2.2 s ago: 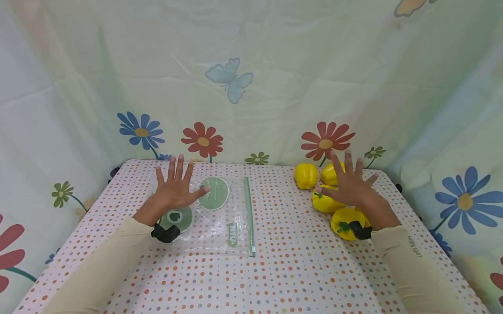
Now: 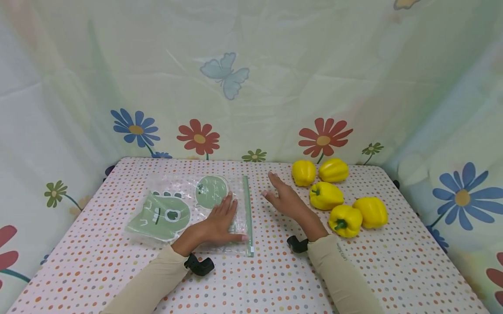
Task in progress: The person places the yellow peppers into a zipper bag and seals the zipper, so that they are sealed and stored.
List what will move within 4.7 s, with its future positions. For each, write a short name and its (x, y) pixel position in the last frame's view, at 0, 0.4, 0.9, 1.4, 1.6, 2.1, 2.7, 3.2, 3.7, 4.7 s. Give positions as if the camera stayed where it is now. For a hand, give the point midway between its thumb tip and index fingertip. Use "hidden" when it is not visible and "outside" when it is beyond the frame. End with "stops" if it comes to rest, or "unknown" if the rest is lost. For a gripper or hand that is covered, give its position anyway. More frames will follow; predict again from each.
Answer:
clear zipper bag with green dinosaur print: (193, 210) (193, 209) (192, 209) (194, 208) (195, 208) (195, 204) (197, 203) (202, 205) (204, 199) (208, 191)
left hand: (251, 218) (251, 220) (249, 215) (252, 217) (254, 217) (251, 212) (250, 206) (253, 209) (247, 209) (240, 206)
right hand: (277, 183) (274, 190) (265, 200) (258, 208) (259, 205) (264, 210) (266, 197) (268, 195) stops

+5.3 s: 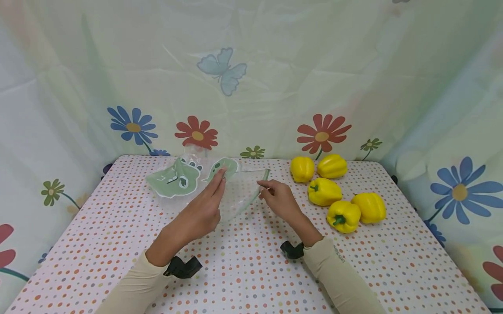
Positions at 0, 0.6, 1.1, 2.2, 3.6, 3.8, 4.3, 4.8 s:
clear zipper bag with green dinosaur print: (209, 181) (219, 181) (224, 181) (232, 185) (238, 183) stops
yellow bell pepper: (343, 216) (343, 216) (343, 216) (343, 216) (337, 217) (334, 215) (327, 198) (325, 186)
left hand: (231, 192) (218, 181) (214, 179) (219, 178) (224, 177) (224, 178) stops
right hand: (270, 185) (274, 176) (293, 179) (352, 208) (346, 210) (345, 206) (343, 193) (342, 183)

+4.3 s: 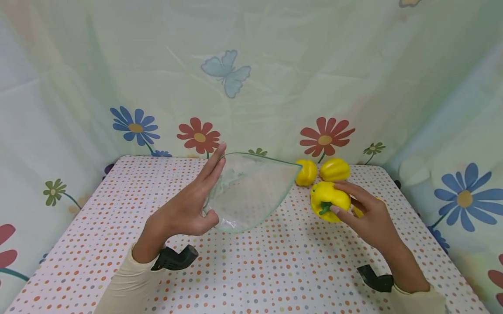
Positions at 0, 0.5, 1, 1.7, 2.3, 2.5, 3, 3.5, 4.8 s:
clear zipper bag with green dinosaur print: (244, 189) (243, 188) (243, 188) (242, 193) (237, 197) (235, 197) (241, 192) (241, 194) (245, 199)
yellow bell pepper: (330, 202) (328, 190) (315, 188) (279, 200) (260, 202) (258, 203) (250, 205) (247, 206) (243, 208)
left hand: (231, 184) (230, 182) (230, 182) (236, 188) (243, 194) (243, 194) (239, 192) (241, 194) (244, 195)
right hand: (346, 198) (345, 188) (333, 187) (295, 200) (274, 202) (269, 202) (257, 203) (256, 203) (263, 203)

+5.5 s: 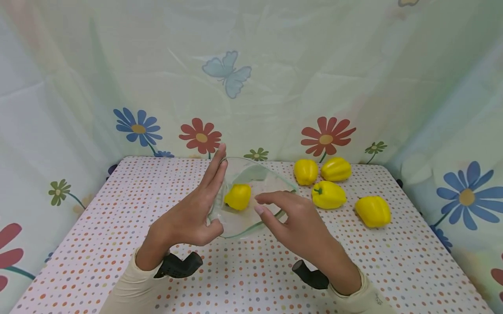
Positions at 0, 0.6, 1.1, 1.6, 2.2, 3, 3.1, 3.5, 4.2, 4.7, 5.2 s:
yellow bell pepper: (329, 194) (329, 194) (329, 194) (327, 195) (329, 195) (326, 189) (324, 185) (317, 178) (325, 180) (295, 213) (269, 208)
right hand: (267, 205) (323, 187) (332, 181) (332, 185) (338, 190) (340, 182) (339, 179) (337, 177) (348, 186) (316, 211) (286, 212)

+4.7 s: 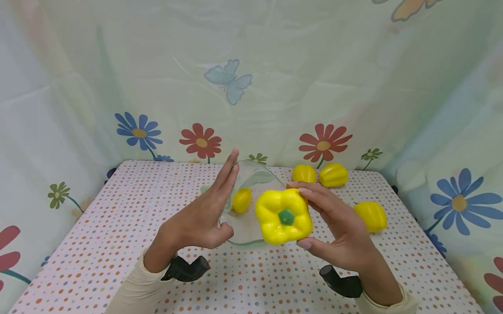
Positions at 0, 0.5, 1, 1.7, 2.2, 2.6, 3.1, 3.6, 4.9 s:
yellow bell pepper: (284, 215) (265, 213) (254, 204) (258, 210) (255, 216) (246, 208) stops
left hand: (244, 193) (250, 196) (250, 198) (249, 197) (251, 198) (250, 198) (242, 193) (230, 188) (229, 189)
right hand: (310, 215) (282, 215) (269, 204) (269, 208) (267, 215) (271, 213) (271, 219) (307, 211) (365, 206)

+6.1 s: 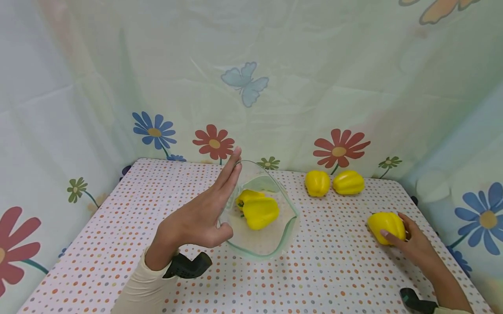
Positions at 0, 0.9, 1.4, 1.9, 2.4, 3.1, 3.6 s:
yellow bell pepper: (387, 229) (373, 218) (353, 212) (342, 208) (334, 200) (310, 210) (278, 219)
right hand: (405, 219) (389, 209) (369, 204) (359, 201) (352, 197) (334, 203) (299, 214)

